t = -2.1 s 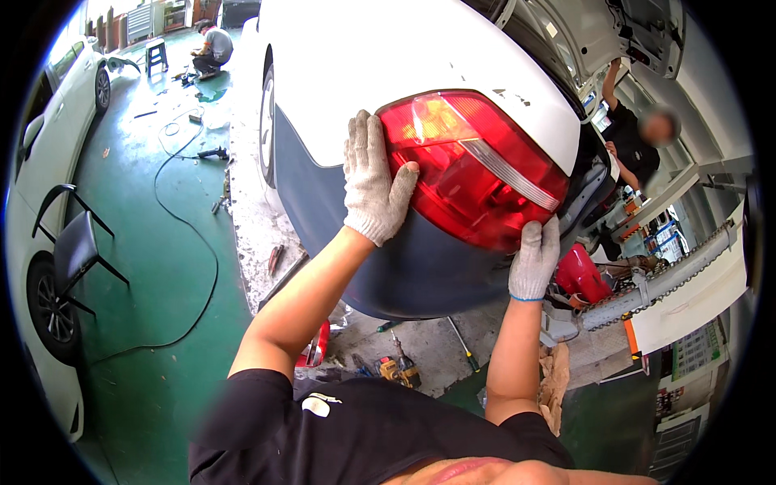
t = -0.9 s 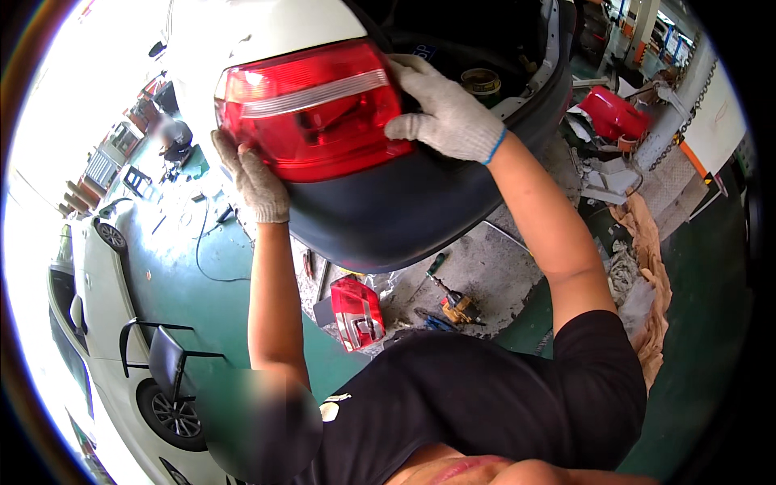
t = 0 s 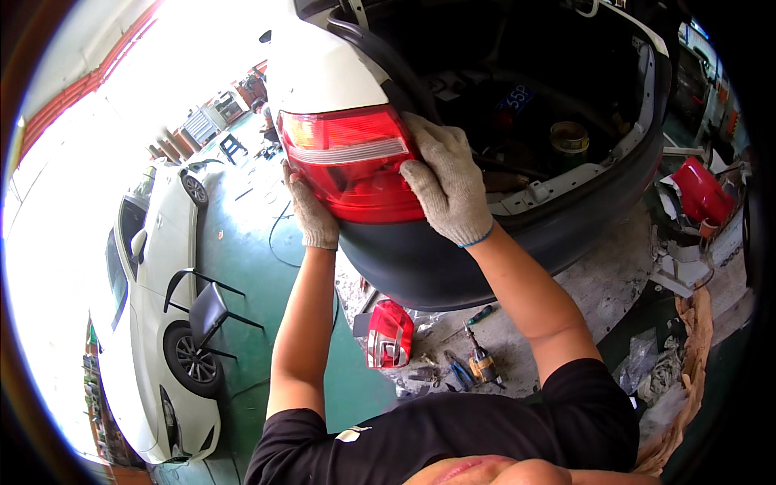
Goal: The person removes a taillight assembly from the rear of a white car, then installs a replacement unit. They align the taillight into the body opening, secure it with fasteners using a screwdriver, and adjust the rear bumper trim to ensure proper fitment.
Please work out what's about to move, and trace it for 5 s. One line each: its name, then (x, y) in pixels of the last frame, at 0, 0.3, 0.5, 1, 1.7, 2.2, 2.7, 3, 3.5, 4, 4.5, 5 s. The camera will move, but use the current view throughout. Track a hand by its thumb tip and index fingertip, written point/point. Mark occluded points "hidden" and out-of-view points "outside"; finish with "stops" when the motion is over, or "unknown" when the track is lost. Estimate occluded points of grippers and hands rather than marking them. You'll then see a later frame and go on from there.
red taillight assembly with dark trim: (348, 164) (354, 157) (353, 151) (348, 162) (349, 162) (345, 153) (353, 153) (354, 151) (354, 153) (351, 154) (373, 140) (384, 145)
left hand: (287, 177)/(290, 157) (293, 174)/(288, 157) (405, 195)/(306, 160) (390, 191)/(285, 170) (388, 182)/(285, 168) (412, 172)/(299, 157) (420, 174)/(307, 153) (419, 175)/(302, 156) (388, 178)/(296, 170) (369, 176)/(290, 166) (386, 146)/(338, 107) (402, 164)/(354, 113)
right hand: (403, 165)/(408, 120) (407, 164)/(414, 119) (408, 167)/(412, 121) (411, 155)/(416, 144) (399, 127)/(401, 122) (375, 87)/(371, 58) (371, 81)/(378, 40) (403, 108)/(396, 68) (393, 170)/(412, 106) (384, 166)/(396, 98) (383, 165)/(393, 95) (378, 165)/(390, 96)

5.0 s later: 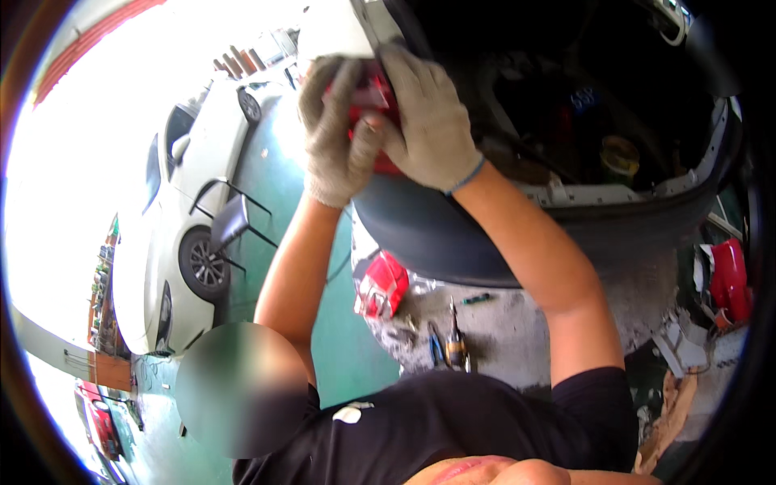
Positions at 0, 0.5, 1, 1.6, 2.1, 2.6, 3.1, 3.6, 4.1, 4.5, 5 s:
red taillight assembly with dark trim: (373, 99) (373, 145) (367, 121) (354, 106) (357, 103) (355, 111) (354, 113) (352, 112) (349, 116) (347, 121) (357, 117)
left hand: (382, 120)/(352, 64) (412, 174)/(340, 154) (476, 207)/(413, 169) (433, 173)/(363, 143) (441, 179)/(353, 142) (433, 180)/(344, 150) (424, 185)/(335, 156) (421, 190)/(331, 156) (415, 189)/(329, 158) (314, 148)/(312, 129) (282, 76)/(314, 70)
right hand: (367, 117)/(388, 52) (372, 100)/(372, 20) (372, 110)/(388, 42) (379, 80)/(411, 32) (387, 80)/(422, 32) (380, 104)/(407, 52) (376, 123)/(401, 77) (377, 127)/(398, 76) (381, 135)/(399, 83) (377, 136)/(399, 88) (397, 167)/(415, 125)

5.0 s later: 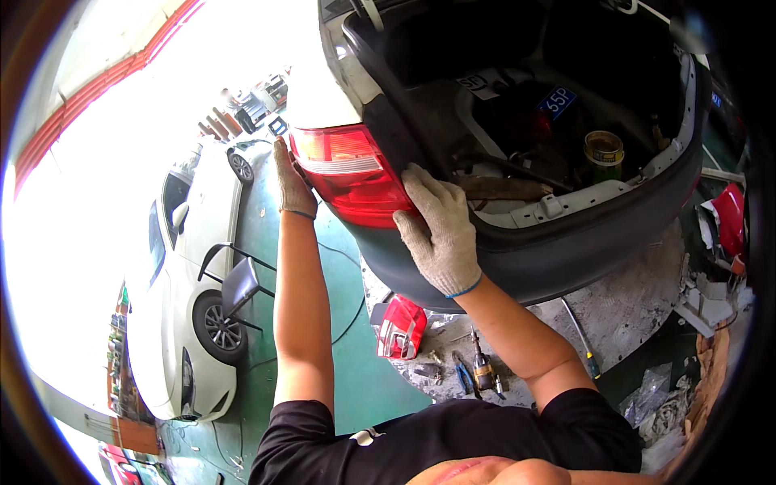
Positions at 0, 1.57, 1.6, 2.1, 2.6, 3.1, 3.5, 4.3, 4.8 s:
red taillight assembly with dark trim: (352, 172) (313, 461) (316, 457) (310, 453) (314, 448) (297, 426) (276, 409) (287, 350) (272, 395)
metal hammer: (392, 284) (392, 284) (392, 284) (392, 284) (392, 284) (392, 284) (392, 284) (362, 320) (409, 302)
left hand: (274, 140)/(302, 130) (330, 407)/(344, 427) (335, 408)/(349, 429) (343, 408)/(349, 427) (336, 399)/(343, 416) (322, 390)/(323, 402) (298, 384)/(299, 392) (305, 320)/(308, 335) (294, 347)/(305, 367)
right hand: (397, 215)/(407, 174) (475, 414)/(480, 409) (479, 418)/(483, 413) (476, 419)/(483, 416) (450, 391)/(455, 387) (388, 313)/(393, 311) (407, 304)/(411, 303) (377, 345)/(386, 346) (392, 316)/(381, 313)

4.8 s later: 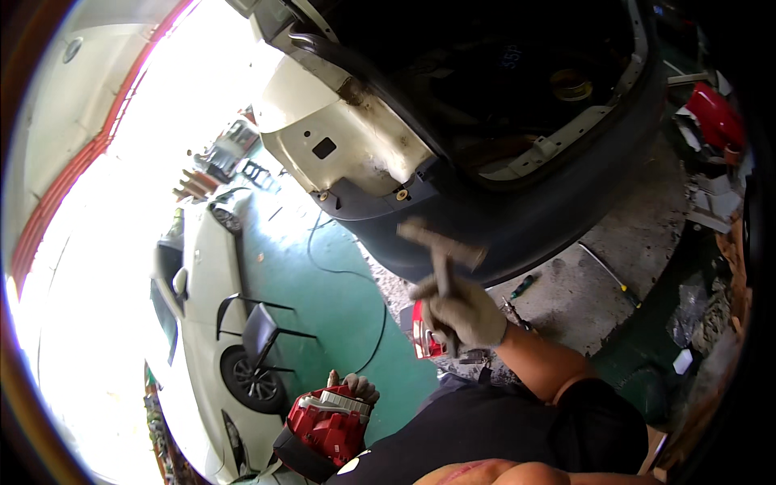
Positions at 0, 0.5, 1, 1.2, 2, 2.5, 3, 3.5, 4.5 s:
red taillight assembly with dark trim: (325, 427) (339, 460) (335, 459) (334, 454) (336, 453) (336, 452) (336, 451) (339, 446) (333, 421)
metal hammer: (443, 279) (387, 180) (386, 203) (375, 201) (393, 192) (390, 200) (363, 210) (365, 205) (511, 377)
left hand: (332, 372)/(351, 389) (333, 405)/(356, 419) (331, 404)/(353, 419) (332, 399)/(353, 416) (332, 399)/(355, 415) (337, 396)/(358, 412) (336, 395)/(357, 411) (337, 395)/(358, 410) (360, 362)/(367, 384)
right hand: (429, 300)/(416, 302) (369, 144)/(351, 177) (370, 151)/(358, 187) (356, 163)/(351, 197) (374, 155)/(363, 181) (365, 165)/(356, 198) (351, 155)/(344, 195) (354, 147)/(346, 186) (522, 388)/(531, 385)

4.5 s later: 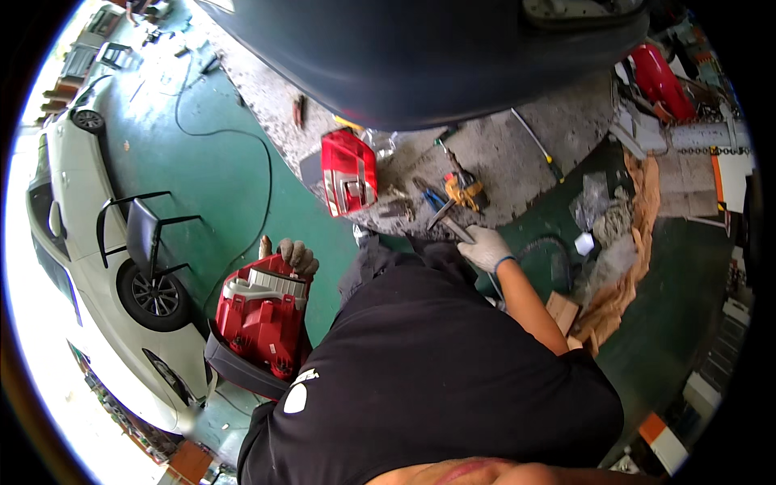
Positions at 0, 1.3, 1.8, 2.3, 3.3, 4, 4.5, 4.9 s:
metal hammer: (458, 230) (387, 215) stops
blue and black pliers: (430, 194) (432, 217) (379, 298) (343, 341) (342, 340) (348, 344) (355, 349) (360, 352)
right hand: (462, 244)/(468, 239) (425, 219)/(427, 224) (407, 299)/(369, 300) (323, 330)/(275, 344) (323, 332)/(275, 345) (335, 341)/(297, 345) (346, 350)/(324, 352) (354, 351)/(333, 353)

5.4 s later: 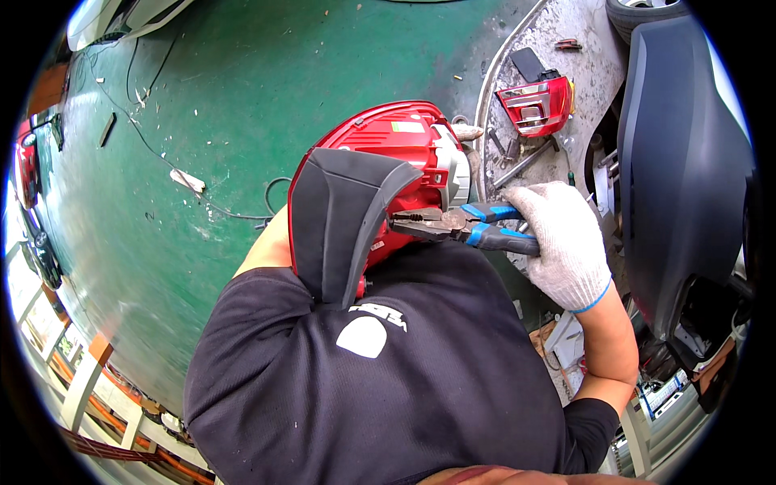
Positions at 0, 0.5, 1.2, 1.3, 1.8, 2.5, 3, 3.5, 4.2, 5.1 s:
red taillight assembly with dark trim: hidden hidden hidden hidden hidden hidden (364, 198) (364, 201) (368, 202) (378, 243)
blue and black pliers: (468, 226) (465, 211) (468, 217) (468, 219) (468, 233) (474, 237) (436, 260) (428, 266) (419, 275) (476, 307)
right hand: (530, 237)/(512, 192) (535, 207)/(523, 157) (529, 218)/(519, 175) (527, 222)/(517, 181) (514, 263)/(500, 232) (515, 279)/(495, 248) (497, 249)/(479, 205) (496, 257)/(473, 216) (462, 288)/(454, 259) (489, 327)/(481, 304)

